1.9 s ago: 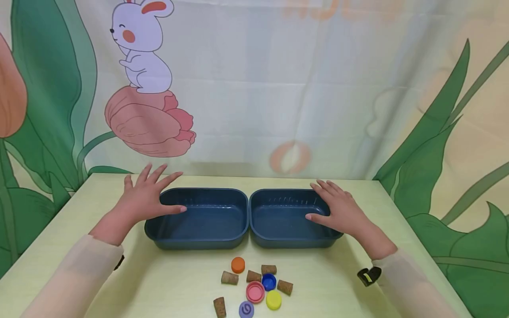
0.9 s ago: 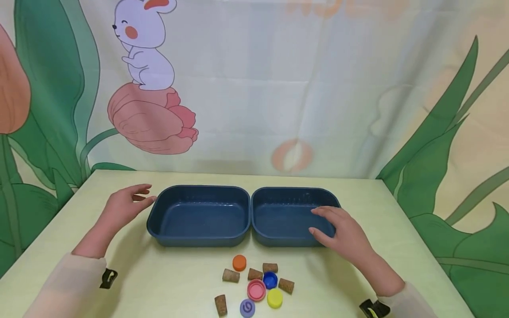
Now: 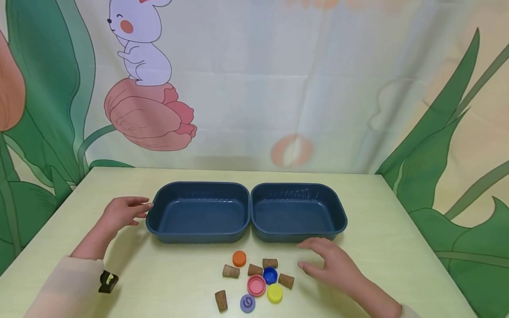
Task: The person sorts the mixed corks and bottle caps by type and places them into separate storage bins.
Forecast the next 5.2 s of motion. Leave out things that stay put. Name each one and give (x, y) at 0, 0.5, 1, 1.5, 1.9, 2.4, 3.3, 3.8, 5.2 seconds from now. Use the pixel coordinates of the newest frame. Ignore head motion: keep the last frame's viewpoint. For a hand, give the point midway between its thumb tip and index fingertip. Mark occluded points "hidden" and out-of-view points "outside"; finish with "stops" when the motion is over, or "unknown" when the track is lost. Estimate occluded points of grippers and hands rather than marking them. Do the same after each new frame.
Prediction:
brown cork: (286, 281) (286, 281) (286, 281) (286, 280) (286, 280) (287, 275) (290, 262) (295, 251) (303, 201)
right hand: (288, 245) (281, 262) (281, 266) (280, 268) (280, 269) (281, 265) (284, 252) (288, 243) (295, 197)

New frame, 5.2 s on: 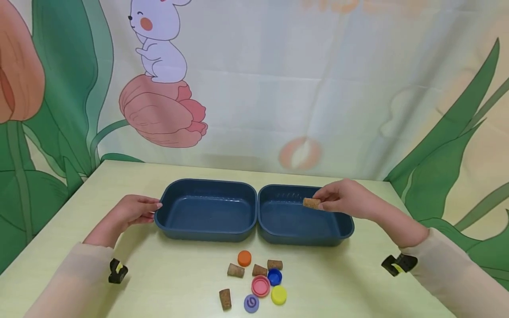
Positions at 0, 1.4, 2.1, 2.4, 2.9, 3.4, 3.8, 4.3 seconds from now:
brown cork: (312, 203) (301, 179) (291, 185) (289, 189) (284, 198) (280, 203) (278, 207) (276, 211)
right hand: (303, 199) (294, 177) (285, 181) (283, 185) (278, 192) (273, 196) (272, 200) (271, 203)

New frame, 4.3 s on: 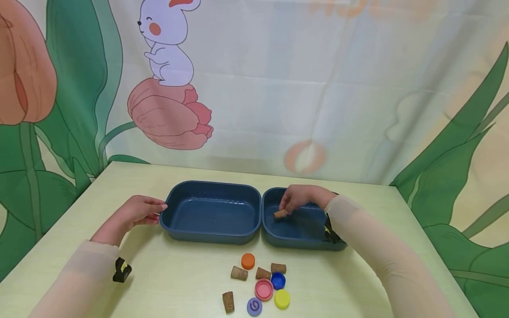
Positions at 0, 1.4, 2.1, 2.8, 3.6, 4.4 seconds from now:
right hand: (275, 205) (278, 209) (278, 208) (287, 193) (298, 196) (300, 228)

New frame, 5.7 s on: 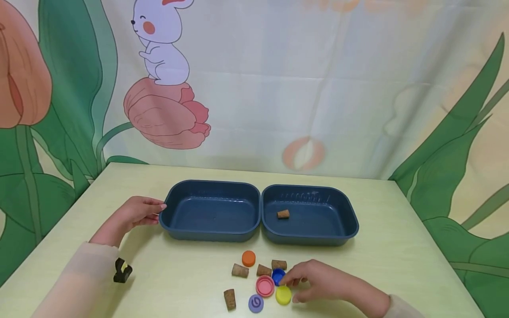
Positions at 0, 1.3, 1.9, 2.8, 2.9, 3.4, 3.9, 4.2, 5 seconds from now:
yellow bottle cap: (283, 295) (285, 295) (291, 272) (286, 229) (284, 221) (271, 195) (263, 171) (257, 165) (232, 161)
right hand: (276, 279) (275, 282) (281, 261) (277, 223) (275, 216) (264, 191) (258, 170) (252, 165) (230, 160)

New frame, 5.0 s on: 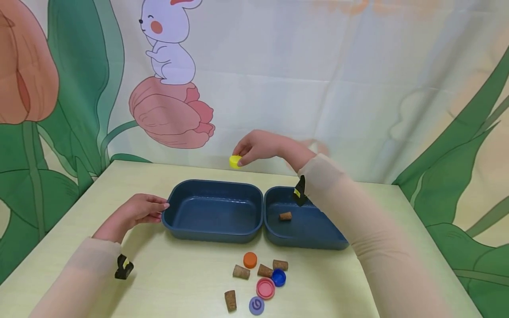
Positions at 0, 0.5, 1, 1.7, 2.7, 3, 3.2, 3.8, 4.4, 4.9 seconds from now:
yellow bottle cap: (236, 162) (223, 165) (215, 181) (213, 190) (215, 198) (215, 200) (215, 202) (217, 206) stops
right hand: (233, 161) (222, 165) (214, 178) (211, 186) (214, 193) (214, 194) (214, 196) (216, 200) stops

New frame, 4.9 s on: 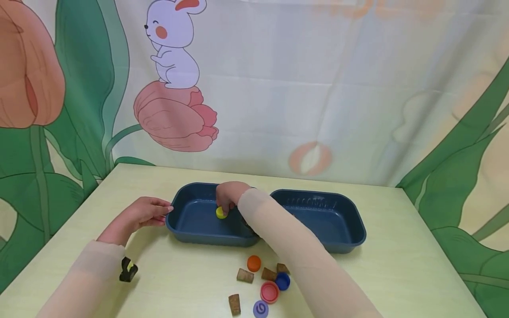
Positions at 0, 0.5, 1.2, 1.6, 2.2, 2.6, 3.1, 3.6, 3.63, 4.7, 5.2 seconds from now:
right hand: (221, 205) (223, 195) (231, 194) (242, 194) (266, 210) (281, 229) (285, 251) (282, 256) (281, 256) (277, 257) (280, 253)

